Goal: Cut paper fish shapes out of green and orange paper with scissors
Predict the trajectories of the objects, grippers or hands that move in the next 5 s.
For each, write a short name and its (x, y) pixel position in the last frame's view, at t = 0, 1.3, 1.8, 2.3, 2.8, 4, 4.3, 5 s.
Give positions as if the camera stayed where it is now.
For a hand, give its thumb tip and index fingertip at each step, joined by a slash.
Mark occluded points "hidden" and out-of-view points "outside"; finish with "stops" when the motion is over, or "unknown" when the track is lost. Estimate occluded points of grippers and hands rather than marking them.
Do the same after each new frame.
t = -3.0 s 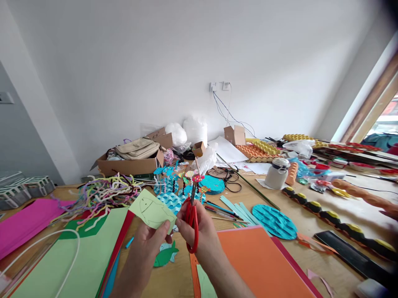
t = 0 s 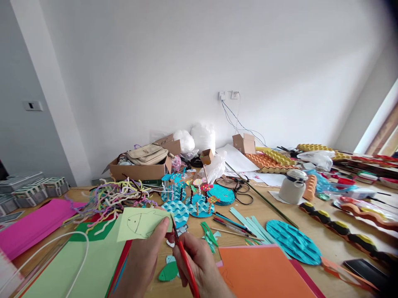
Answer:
light green paper with fish drawing: (144, 223) (145, 223) (145, 221) (144, 220) (146, 215) (150, 210) stops
left hand: (167, 214)/(165, 218) (169, 218)/(168, 226) (171, 219)/(168, 228) (167, 219)/(166, 231) (167, 219)/(169, 232) (170, 220)/(171, 231) (172, 221)/(172, 231) (173, 220)/(172, 225)

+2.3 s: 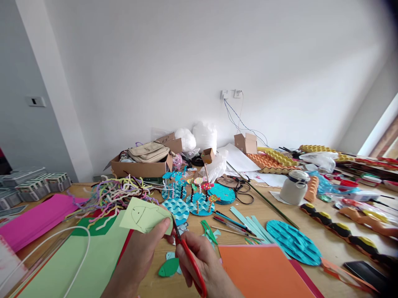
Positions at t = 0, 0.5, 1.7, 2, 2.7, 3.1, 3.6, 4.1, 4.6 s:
light green paper with fish drawing: (146, 217) (147, 211) (152, 207) (153, 207) (153, 206) (154, 205) (159, 202) stops
left hand: (169, 216)/(167, 227) (168, 216)/(170, 229) (171, 217)/(172, 227) (173, 218)/(173, 228) (174, 217)/(173, 222) stops

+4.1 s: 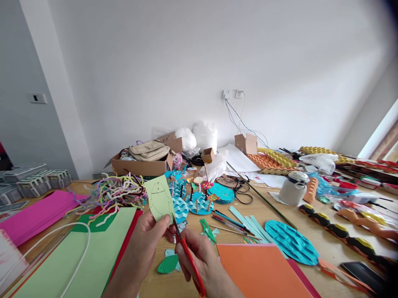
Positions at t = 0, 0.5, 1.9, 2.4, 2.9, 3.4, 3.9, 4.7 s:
light green paper with fish drawing: (159, 199) (160, 200) (160, 200) (161, 201) (161, 201) (161, 201) (161, 203) (164, 206)
left hand: (175, 216)/(173, 223) (173, 215)/(173, 221) (171, 214)/(171, 218) (170, 214)/(170, 221) (170, 214)/(170, 221) (171, 215)/(170, 220) (169, 211)/(170, 206) (175, 214)/(170, 219)
right hand: (172, 240)/(179, 258) (173, 244)/(180, 259) (174, 247)/(180, 258) (172, 245)/(182, 259) (173, 246)/(182, 258) (174, 249)/(183, 260) (173, 247)/(180, 260) (174, 238)/(176, 256)

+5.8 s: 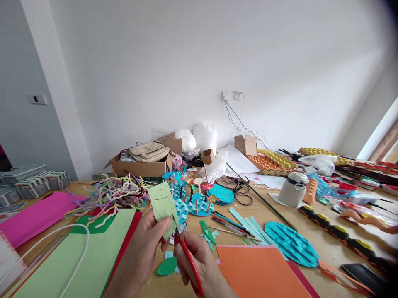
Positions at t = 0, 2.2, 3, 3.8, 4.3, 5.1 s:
red-handled scissors: (186, 253) (186, 255) (185, 256) (183, 256) (184, 255) (191, 215)
light green paper with fish drawing: (164, 209) (162, 213) (161, 215) (158, 218) (156, 218) (168, 233)
left hand: (174, 215)/(171, 221) (173, 217)/(166, 226) (170, 212)/(166, 225) (164, 207)/(160, 212) (164, 205)/(160, 209) (178, 218)/(175, 214)
right hand: (171, 240)/(175, 258) (172, 238)/(178, 256) (169, 243)/(175, 257) (170, 246)/(178, 260) (169, 240)/(177, 257) (173, 225)/(182, 216)

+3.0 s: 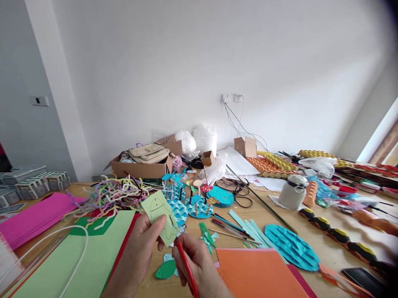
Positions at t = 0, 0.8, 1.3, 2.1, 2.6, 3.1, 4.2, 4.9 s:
red-handled scissors: (184, 258) (182, 258) (183, 258) (190, 217) (196, 230) (206, 261) (197, 227) (196, 225)
light green paper with fish drawing: (160, 217) (157, 220) (155, 220) (167, 235) (164, 224) (162, 225) (172, 220) (187, 247)
left hand: (169, 214)/(165, 227) (163, 209)/(159, 214) (163, 207)/(159, 211) (177, 220)/(173, 216) (171, 215)/(174, 209) (170, 216)/(172, 214) (178, 217)/(177, 212) (181, 241)/(183, 243)
right hand: (168, 245)/(174, 259) (169, 249)/(176, 262) (168, 242)/(175, 259) (172, 227)/(181, 218) (182, 226)/(191, 236) (193, 257)/(209, 270) (179, 236)/(189, 228) (201, 233)/(201, 230)

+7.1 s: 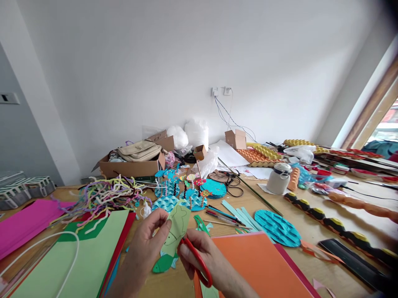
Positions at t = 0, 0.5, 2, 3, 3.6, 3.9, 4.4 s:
light green paper with fish drawing: (175, 229) (176, 230) (176, 234) (170, 243) (171, 246) stops
left hand: (175, 219)/(170, 232) (175, 219)/(168, 234) (175, 222)/(167, 236) (170, 225)/(163, 239) (172, 230)/(165, 241) stops
right hand: (178, 245)/(182, 258) (180, 244)/(179, 268) (178, 245)/(180, 267) (174, 255)/(187, 267) (177, 261)/(188, 268) (176, 261)/(191, 268) (178, 259)/(193, 268)

